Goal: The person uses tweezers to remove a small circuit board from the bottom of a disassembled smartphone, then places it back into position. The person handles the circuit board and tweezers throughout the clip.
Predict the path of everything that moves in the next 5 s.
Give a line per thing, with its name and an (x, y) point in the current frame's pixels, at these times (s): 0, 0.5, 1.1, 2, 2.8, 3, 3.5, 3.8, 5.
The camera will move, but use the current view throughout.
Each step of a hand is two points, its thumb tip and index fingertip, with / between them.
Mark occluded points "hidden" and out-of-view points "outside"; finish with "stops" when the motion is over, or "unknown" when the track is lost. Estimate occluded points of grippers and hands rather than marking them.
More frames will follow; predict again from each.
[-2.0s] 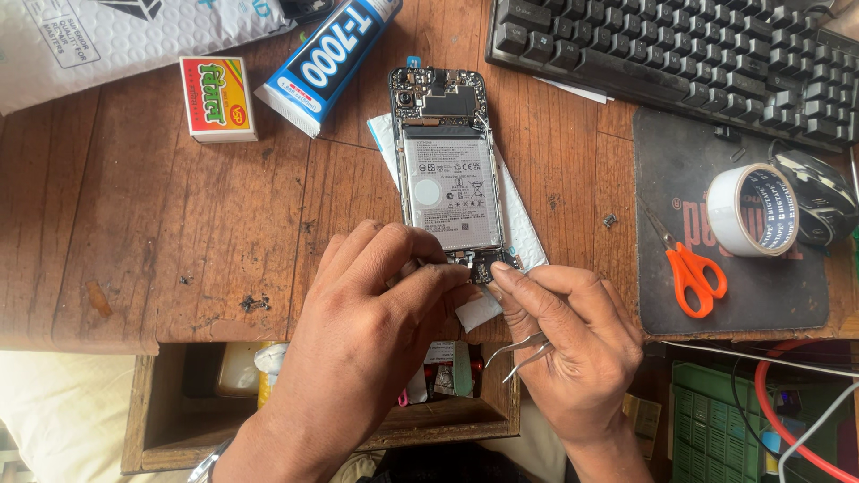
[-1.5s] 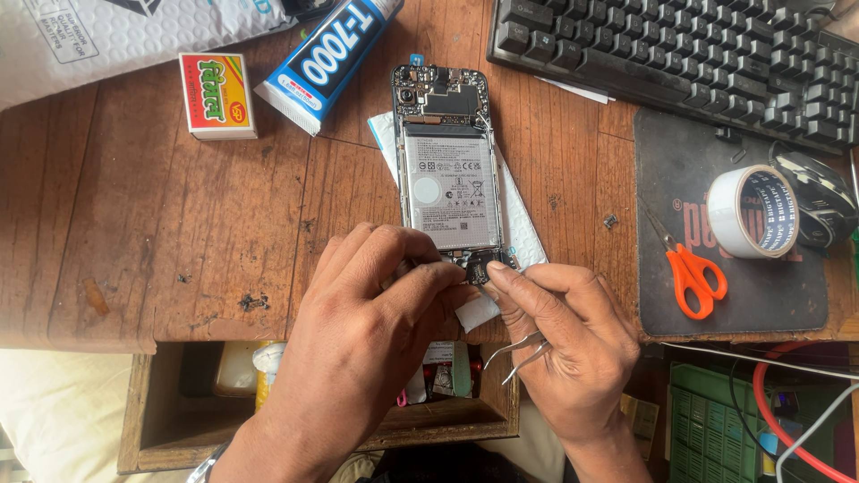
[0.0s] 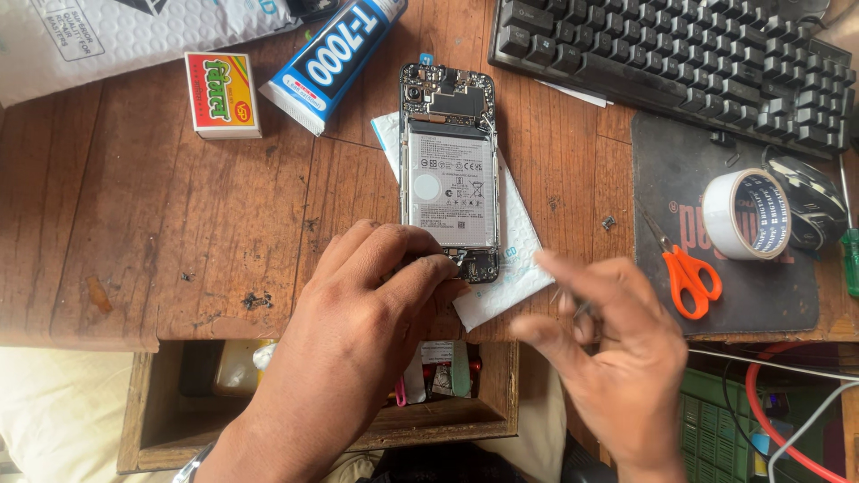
curved metal tweezers: (580, 311) (512, 347) (511, 315) (516, 323) (501, 336) (516, 327) (520, 325) (526, 328) (536, 328)
left hand: (439, 303)/(452, 266) (428, 316)/(452, 273) (423, 319)/(450, 277) (431, 320)/(454, 272) (438, 308)/(450, 276) (433, 313)/(454, 276) (439, 309)/(451, 279) (437, 318)/(451, 274) (433, 320)/(460, 279)
right hand: (514, 329)/(546, 260) (494, 310)/(496, 286) (479, 298)/(494, 248) (490, 294)/(488, 255) (512, 292)/(487, 253) (497, 296)/(489, 254) (496, 291)/(485, 253) (529, 300)/(486, 249) (509, 294)/(491, 247)

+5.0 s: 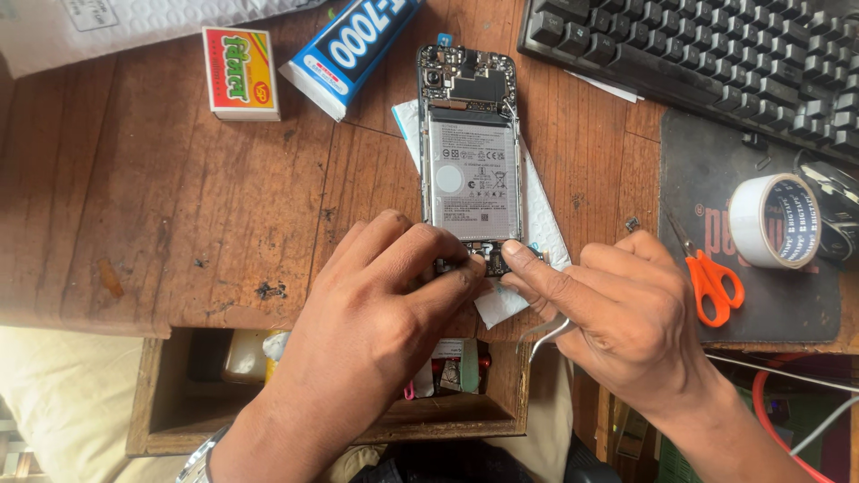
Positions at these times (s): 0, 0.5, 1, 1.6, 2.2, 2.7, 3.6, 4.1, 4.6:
curved metal tweezers: (554, 330) (556, 328) (570, 315) (554, 321) (573, 306) (549, 330) (548, 342) (550, 321) (537, 330)
left hand: (450, 317)/(480, 277) (450, 310)/(480, 269) (458, 307)/(478, 268) (463, 304)/(479, 267) (468, 310)/(478, 270) (463, 309)/(478, 268) (478, 268)/(461, 251) (482, 263)/(459, 255) (476, 270)/(456, 257)
right hand: (527, 294)/(512, 246) (510, 283)/(505, 249) (513, 291)/(506, 256) (529, 287)/(511, 249) (540, 290)/(513, 253) (512, 300)/(507, 251) (505, 290)/(512, 260) (504, 288)/(508, 245) (548, 293)/(504, 246)

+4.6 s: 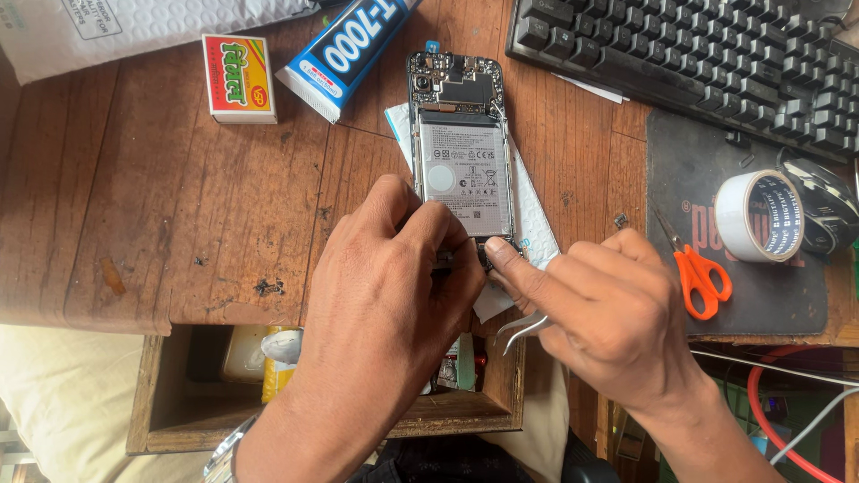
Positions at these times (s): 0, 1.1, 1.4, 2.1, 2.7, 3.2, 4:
curved metal tweezers: (529, 323) (515, 335) (531, 330) (539, 321) (541, 312) (523, 318) (538, 310)
left hand: (468, 265)/(449, 252) (422, 327)/(453, 280) (422, 334)/(456, 277) (421, 338)/(449, 276) (429, 317)/(459, 260) (443, 313)/(463, 261) (448, 308)/(459, 265)
right hand: (539, 288)/(495, 242) (546, 284)/(491, 242) (537, 294)/(496, 247) (501, 286)/(491, 248) (498, 282)/(500, 238) (527, 291)/(501, 237) (507, 290)/(504, 248)

